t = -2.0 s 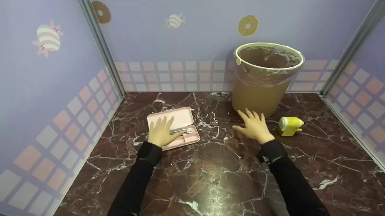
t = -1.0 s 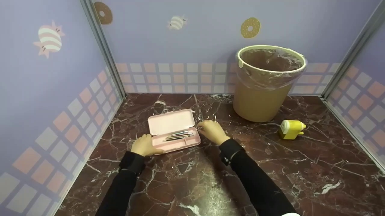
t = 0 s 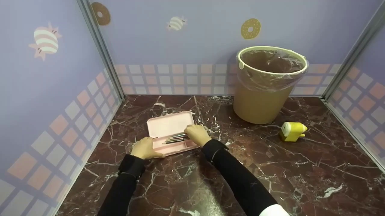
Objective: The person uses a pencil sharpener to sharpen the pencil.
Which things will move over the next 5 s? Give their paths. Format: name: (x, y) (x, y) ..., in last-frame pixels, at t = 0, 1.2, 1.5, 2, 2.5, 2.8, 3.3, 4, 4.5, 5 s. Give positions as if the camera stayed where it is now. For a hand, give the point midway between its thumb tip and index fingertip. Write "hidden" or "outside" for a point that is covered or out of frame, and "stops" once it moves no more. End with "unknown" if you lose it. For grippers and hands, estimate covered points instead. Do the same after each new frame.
teal pencil: (177, 136) (179, 137) (178, 137) (179, 137) (184, 134) (190, 131) (219, 128) (232, 132) (232, 131) (229, 133)
left hand: (156, 147) (156, 147) (156, 147) (156, 147) (156, 147) (156, 147) (157, 147) (157, 145) (194, 131) (223, 133)
right hand: (187, 132) (186, 132) (186, 132) (187, 132) (191, 132) (195, 131) (221, 131) (232, 139) (231, 138) (229, 140)

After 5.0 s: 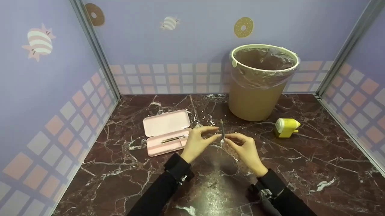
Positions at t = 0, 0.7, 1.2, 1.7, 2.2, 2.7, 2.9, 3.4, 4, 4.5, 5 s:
teal pencil: (223, 130) (221, 130) (222, 134) (223, 132) (223, 134) (220, 136) (220, 136) (220, 137) (218, 139) (217, 140) (215, 140)
left hand: (217, 130) (220, 130) (220, 131) (212, 131) (212, 132) (210, 133) (210, 134) (210, 136) (207, 137) stops
right hand: (223, 136) (221, 136) (224, 135) (227, 132) (226, 133) (226, 133) (226, 134) (228, 135) (264, 122) (285, 121) (287, 123)

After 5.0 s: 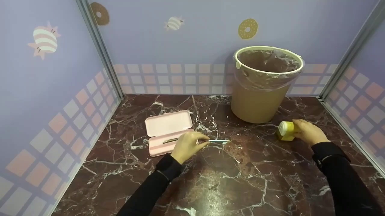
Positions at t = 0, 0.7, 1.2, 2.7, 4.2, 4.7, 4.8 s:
teal pencil: (217, 141) (215, 141) (215, 142) (216, 149) (220, 150) stops
yellow hand-crank pencil sharpener: (288, 130) (280, 134) (253, 143) (238, 155) stops
left hand: (207, 139) (205, 139) (205, 140) (207, 147) (212, 148) stops
right hand: (290, 126) (280, 131) (254, 140) (239, 151) stops

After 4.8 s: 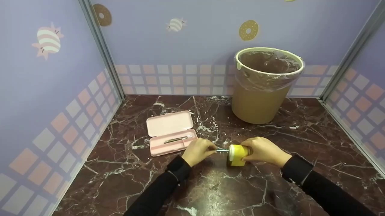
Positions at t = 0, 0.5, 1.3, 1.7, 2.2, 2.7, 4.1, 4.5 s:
yellow hand-crank pencil sharpener: (239, 155) (239, 155) (238, 155) (238, 155) (233, 154) (227, 154) stops
left hand: (214, 148) (215, 148) (220, 149) (220, 149) (222, 150) (221, 153) stops
right hand: (240, 152) (240, 152) (240, 152) (240, 151) (234, 152) (227, 151) (237, 157) (236, 158)

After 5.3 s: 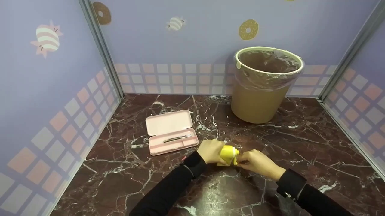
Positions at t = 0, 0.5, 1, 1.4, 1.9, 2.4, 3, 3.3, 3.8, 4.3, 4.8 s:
right hand: (235, 162) (236, 164) (240, 151) (239, 145) (238, 141) (238, 140) (235, 145) (235, 148) (235, 157) (234, 161) (235, 163)

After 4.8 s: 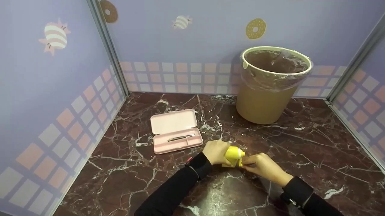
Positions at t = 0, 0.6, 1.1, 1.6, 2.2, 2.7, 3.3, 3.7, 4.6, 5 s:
right hand: (239, 163) (241, 165) (242, 165) (243, 163) (245, 152) (244, 145) (242, 141) (242, 141) (242, 156) (240, 161)

